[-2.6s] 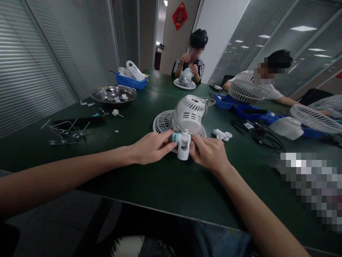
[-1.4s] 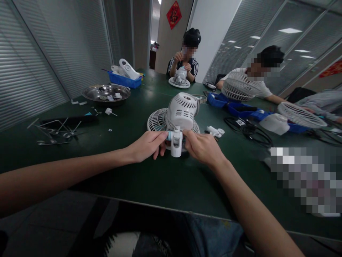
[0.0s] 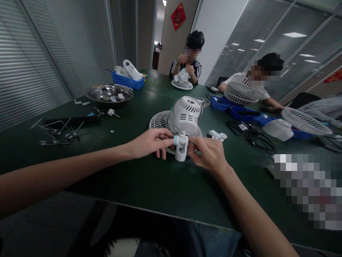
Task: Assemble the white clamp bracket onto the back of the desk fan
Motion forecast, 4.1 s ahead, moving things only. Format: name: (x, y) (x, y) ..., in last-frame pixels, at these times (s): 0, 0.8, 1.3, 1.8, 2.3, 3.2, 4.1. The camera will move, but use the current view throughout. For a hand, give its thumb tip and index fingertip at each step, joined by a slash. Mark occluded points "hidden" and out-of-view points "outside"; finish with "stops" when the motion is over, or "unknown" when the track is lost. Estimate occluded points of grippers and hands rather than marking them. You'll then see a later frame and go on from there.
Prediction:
left hand: (175, 143)/(176, 140) (170, 134)/(162, 151) (173, 144)/(173, 141) (174, 143)/(173, 142) (170, 145)/(172, 136) (174, 135)/(171, 148) (173, 134)/(168, 150)

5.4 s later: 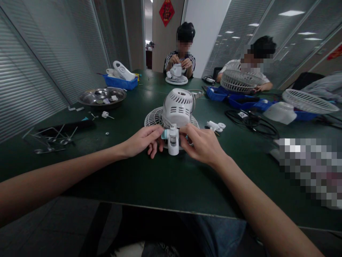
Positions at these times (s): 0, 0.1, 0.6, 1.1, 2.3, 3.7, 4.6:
left hand: (165, 131)/(165, 139) (165, 130)/(165, 137) (158, 121)/(164, 127) (152, 119)/(160, 123) (157, 130)/(159, 125) (164, 129)/(163, 140) (162, 136)/(168, 130)

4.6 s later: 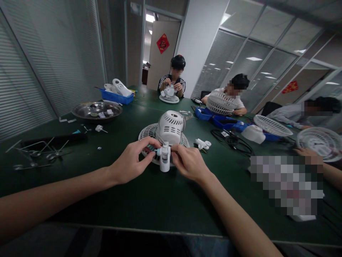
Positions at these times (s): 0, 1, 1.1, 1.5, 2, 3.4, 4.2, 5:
white desk fan head with bracket: (168, 136) (169, 138) (170, 138) (171, 138) (172, 138) (174, 136) (176, 135) (184, 111)
white desk fan head: (169, 95) (169, 95) (169, 95) (169, 95) (169, 95) (169, 95) (169, 95) (151, 105)
light blue tightening knob: (159, 152) (159, 151) (160, 151) (159, 152) (158, 150) (158, 149) (152, 140) hidden
left hand: (156, 153)/(162, 148) (160, 154)/(158, 150) (160, 150)/(158, 149) (156, 143)/(158, 144) (160, 148)/(159, 158) (159, 153)/(161, 147) (153, 117)/(152, 118) (156, 88)/(153, 85)
right hand: (173, 155)/(170, 153) (173, 154)/(171, 152) (173, 155)/(171, 153) (172, 156)/(171, 154) (173, 156)/(170, 153) (173, 153)/(170, 150) (151, 162)/(155, 143) (177, 124)/(177, 114)

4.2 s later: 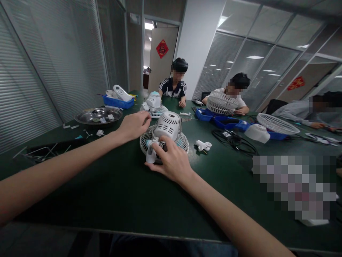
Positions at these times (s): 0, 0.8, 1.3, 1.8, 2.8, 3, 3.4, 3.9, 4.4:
white desk fan head with bracket: (166, 137) (181, 114) (175, 106) (186, 97) stops
white desk fan head: (154, 106) (150, 109) (150, 111) (160, 129) (165, 148) (164, 148) (164, 147) (162, 146) (160, 147)
round teal dial cap: (154, 94) (153, 95) (154, 98) (157, 102) (173, 125) (171, 125) (176, 122) hidden hidden
left hand: (150, 121)/(149, 122) (154, 92)/(151, 89) (154, 95)/(154, 97) unknown
right hand: (148, 166)/(152, 146) (175, 126)/(175, 117) (181, 112)/(179, 108) (162, 137)/(163, 136) (170, 153)/(169, 153) (169, 153)/(169, 153) (176, 151)/(175, 151) stops

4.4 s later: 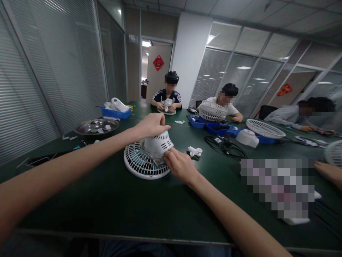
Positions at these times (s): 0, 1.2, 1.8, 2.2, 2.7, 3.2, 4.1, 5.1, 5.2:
round teal dial cap: hidden (149, 129) (153, 126) (170, 132) (165, 140) (162, 143) (142, 138) stops
white clamp bracket: (194, 151) (194, 151) (194, 151) (194, 151) (194, 151) (194, 151) (193, 153) (184, 148) (182, 149)
left hand: (171, 127)/(164, 126) (160, 135)/(159, 127) (162, 131)/(163, 127) (158, 128)/(158, 125) (148, 125)/(144, 124) unknown
right hand: (166, 158)/(166, 158) (148, 126)/(154, 131) (152, 123)/(158, 132) (170, 128)/(170, 136) (168, 140)/(168, 146) (166, 141)/(167, 141) (197, 145)/(193, 144) (178, 154)/(182, 149) (175, 153)/(181, 150)

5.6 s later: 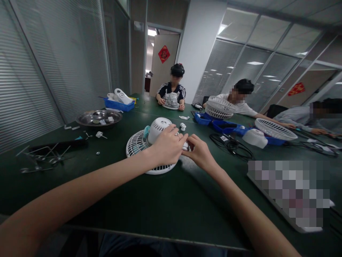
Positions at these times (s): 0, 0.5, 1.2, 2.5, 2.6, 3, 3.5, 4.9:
left hand: (183, 148)/(188, 135) (184, 148)/(185, 139) (184, 147)/(187, 136) (180, 148)/(184, 138) (180, 147)/(184, 138) (180, 148)/(183, 140) (177, 148)/(182, 142) (178, 147)/(183, 137)
right hand: (179, 149)/(184, 145) (193, 153)/(196, 152) (193, 144)/(191, 146) (191, 153)/(190, 147) (190, 154)/(189, 149) (182, 158)/(183, 151) (177, 161)/(181, 145) (182, 155)/(185, 153)

